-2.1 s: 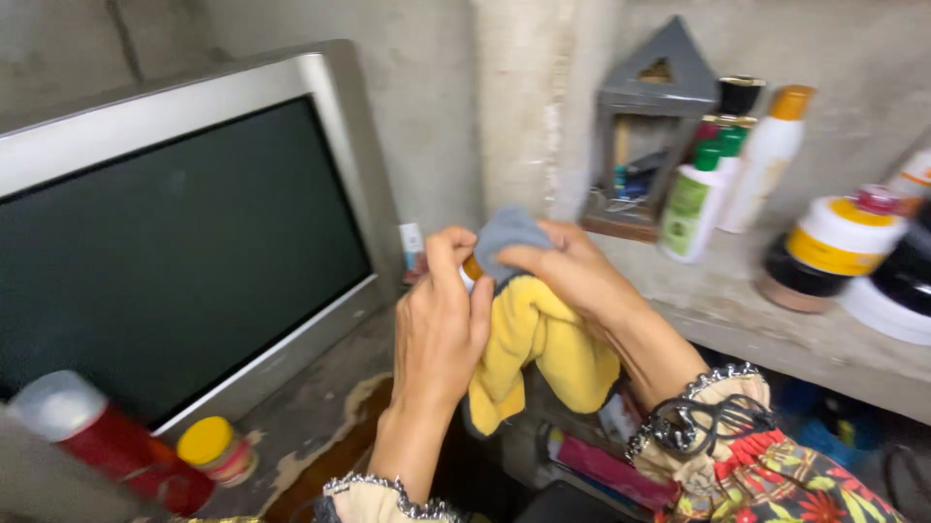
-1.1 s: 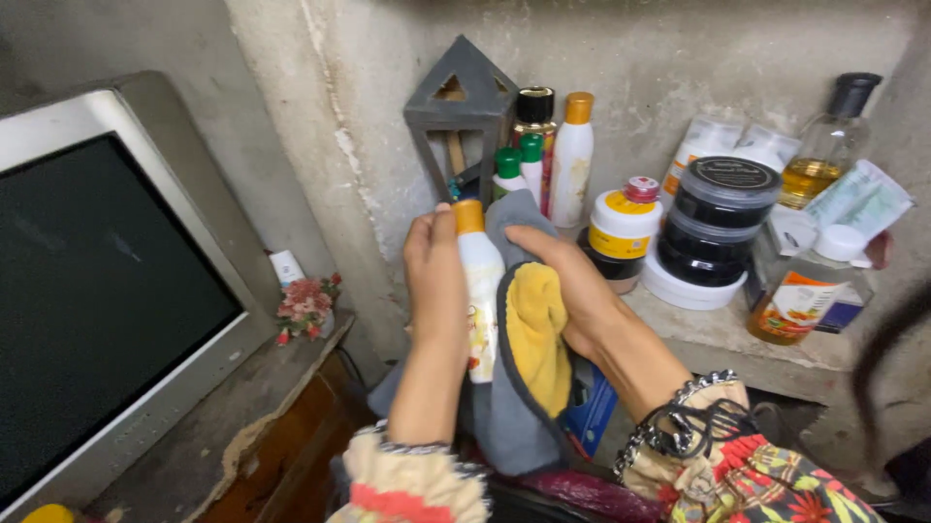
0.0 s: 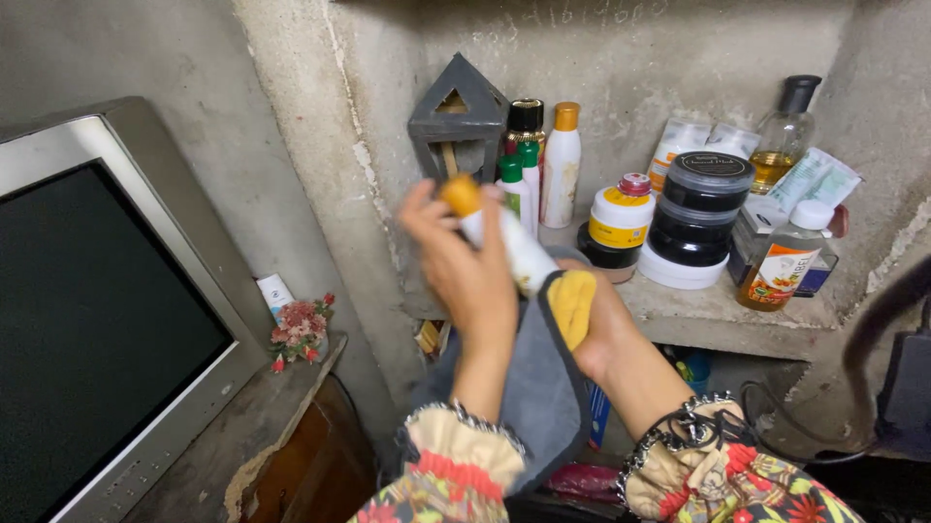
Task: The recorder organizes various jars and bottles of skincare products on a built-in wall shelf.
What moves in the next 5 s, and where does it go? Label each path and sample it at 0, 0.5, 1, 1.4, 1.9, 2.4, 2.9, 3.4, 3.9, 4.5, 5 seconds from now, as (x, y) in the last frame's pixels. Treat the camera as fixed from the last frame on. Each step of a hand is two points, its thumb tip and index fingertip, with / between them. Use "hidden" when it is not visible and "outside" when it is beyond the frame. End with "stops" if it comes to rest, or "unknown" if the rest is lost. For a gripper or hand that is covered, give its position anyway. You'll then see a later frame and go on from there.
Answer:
grey and yellow cleaning cloth: (541, 370) (592, 380) (699, 356) (699, 334) stops
short white bottle with orange cap: (502, 240) (558, 230) (589, 197) (599, 188) (612, 175) (619, 173) stops
left hand: (478, 195)/(421, 192) (590, 233)/(536, 191) (606, 210)/(574, 168) (609, 200)/(586, 168) (614, 192)/(600, 160) (615, 200)/(604, 157) (612, 210)/(592, 194) (599, 204)/(600, 211) (607, 196)/(605, 215) (604, 197)/(591, 225) (609, 200)/(597, 223)
right hand: (555, 266)/(546, 268) (609, 274)/(599, 285) (690, 273)/(701, 273) (673, 265)/(702, 245) (668, 265)/(692, 246) (668, 263)/(692, 245) stops

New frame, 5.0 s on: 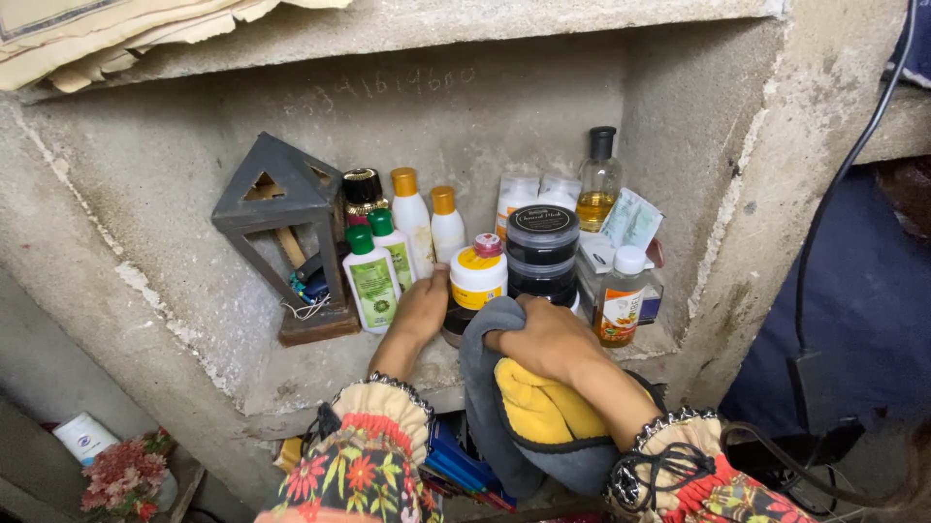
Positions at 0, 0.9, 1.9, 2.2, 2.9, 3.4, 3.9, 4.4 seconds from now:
grey and yellow cleaning cloth: (532, 401) (540, 408) (516, 411) (478, 412) (438, 410) (424, 444) stops
short white bottle with orange cap: (448, 230) (442, 240) (442, 240) (442, 240) (442, 240) (442, 240) (430, 240) (417, 239)
stack of yellow-white and black cream jars: (477, 286) (462, 290) (384, 331) (318, 341) (276, 343) stops
left hand: (441, 266)/(440, 286) (479, 298)/(439, 278) (423, 370)/(365, 337) (362, 374)/(293, 354) (369, 340)/(317, 331) (399, 334)/(357, 339) (386, 334)/(373, 312) (393, 317)/(377, 334)
right hand: (491, 341)/(513, 309) (502, 342)/(523, 313) (484, 337)/(494, 312) (441, 341)/(451, 315) (383, 327)/(388, 322) (399, 284)/(361, 315) (436, 289)/(437, 255) (427, 277)/(438, 249)

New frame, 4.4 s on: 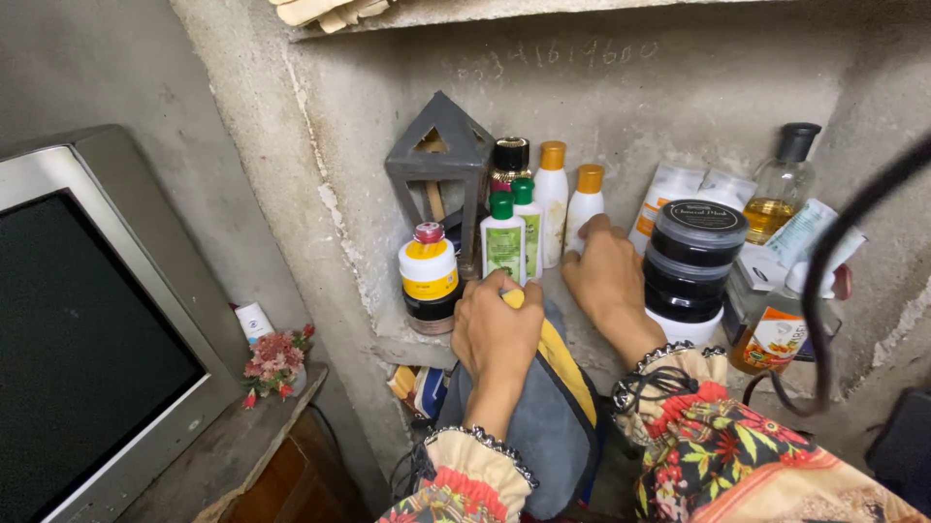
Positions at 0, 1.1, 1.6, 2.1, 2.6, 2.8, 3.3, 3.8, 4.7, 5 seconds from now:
grey and yellow cleaning cloth: (538, 404) (542, 409) (537, 403) (537, 402) (535, 405) (535, 404) (536, 402) (536, 402) (534, 395) (560, 384)
short white bottle with orange cap: (585, 211) (553, 204) stops
green-capped lotion bottle: (502, 241) (515, 248) (581, 250) (608, 252) (609, 246) (611, 245) (609, 242) (619, 216) hidden hidden
green-capped lotion bottle: (527, 228) (527, 228) (527, 228) (527, 228) (527, 228) (527, 228) (527, 228) (520, 228) (575, 237) (608, 244)
left hand: (535, 284)/(515, 296) (537, 292)/(489, 262) (543, 301)/(522, 276) (541, 300)/(523, 285) (539, 297)/(520, 285) (539, 296)/(520, 284) (539, 295)/(520, 283) (538, 292)/(500, 268) (553, 296)/(523, 258) (590, 287)/(578, 252)
right hand: (572, 255)/(589, 230) (507, 239)/(540, 217) (569, 224)/(602, 187) (605, 211)/(631, 182) (613, 200)/(623, 186) (617, 179)/(624, 176) (610, 180)/(633, 151) (525, 221)/(544, 193) (570, 204)/(585, 178) (605, 213)/(617, 185)

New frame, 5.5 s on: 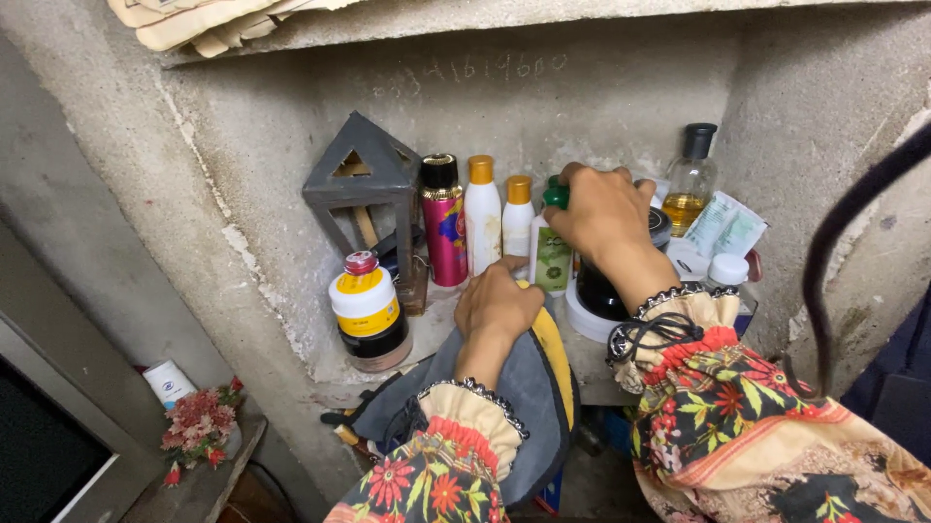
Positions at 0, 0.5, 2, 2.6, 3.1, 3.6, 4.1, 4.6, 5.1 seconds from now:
green-capped lotion bottle: (551, 243) (545, 245) (487, 254) stops
left hand: (534, 292)/(523, 259) (540, 297)/(511, 260) (522, 262)/(469, 258) stops
right hand: (549, 216)/(563, 186) (551, 213)/(553, 192) (538, 194)/(556, 179) (547, 184)/(552, 172) (530, 192)/(564, 178) (530, 181)/(580, 163) (553, 198)/(562, 174) (534, 174)/(544, 154) (513, 182)/(527, 167)

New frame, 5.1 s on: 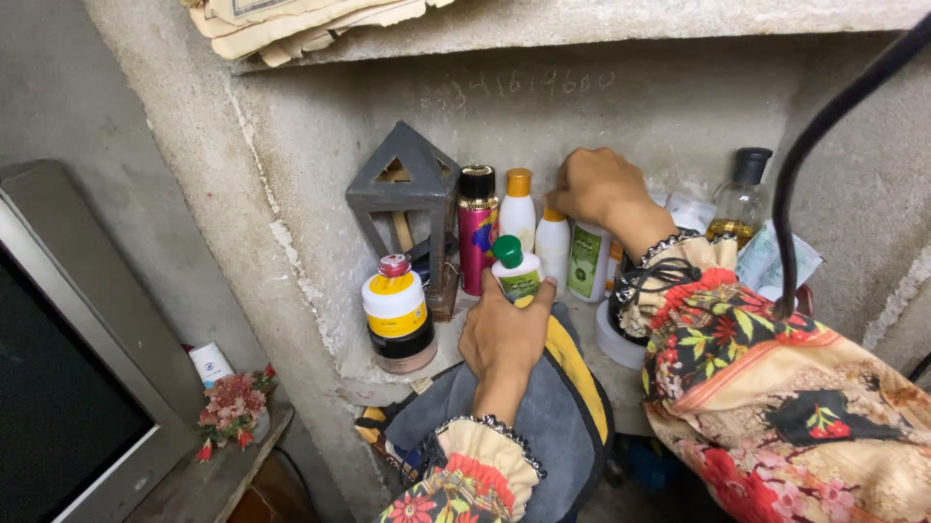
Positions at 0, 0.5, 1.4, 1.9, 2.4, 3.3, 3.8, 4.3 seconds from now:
short white bottle with orange cap: (553, 247) (560, 248) (562, 245) (575, 250) stops
right hand: (552, 204)/(567, 189) (566, 205)/(550, 189) (561, 212)/(547, 189) (514, 188)/(517, 165) (531, 190)/(509, 170) (517, 190)/(519, 175) (528, 186)/(514, 175) (541, 186)/(517, 172)

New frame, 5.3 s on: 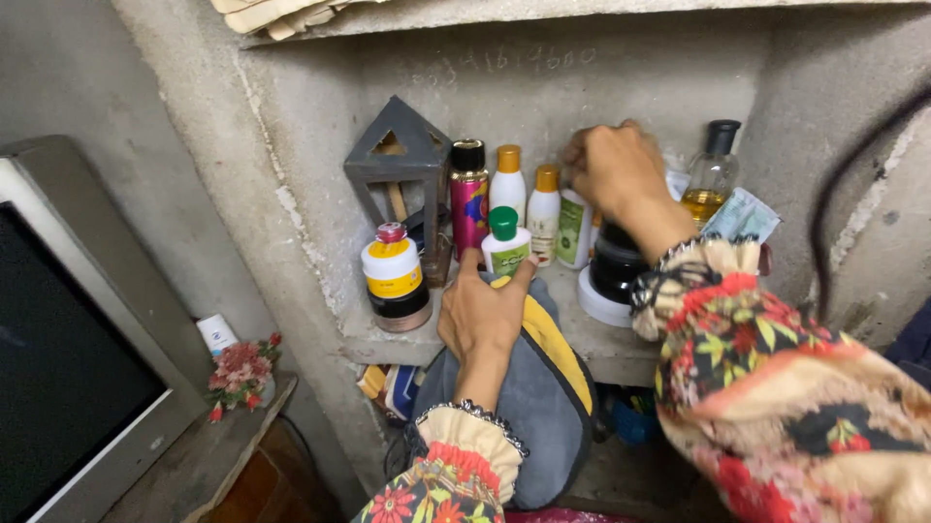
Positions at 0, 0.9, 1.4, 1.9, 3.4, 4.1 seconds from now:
grey and yellow cleaning cloth: (529, 389) (518, 382) (529, 397) (518, 381) (519, 369) (514, 384)
green-capped lotion bottle: (573, 225) (566, 238) (510, 249) (479, 234) (435, 239) (435, 239)
green-capped lotion bottle: (506, 247) (529, 257) (541, 279) (504, 261) (513, 231) (513, 236)
left hand: (534, 263)/(487, 255) (556, 280)/(507, 251) (577, 308)/(536, 271) (550, 270)/(507, 248) (494, 269)/(463, 265) (471, 270)/(452, 290)
right hand: (574, 174)/(569, 159) (561, 209)/(563, 183) (522, 244)/(498, 221) (494, 220)/(482, 208) (491, 232)/(527, 201) (500, 213)/(516, 185)

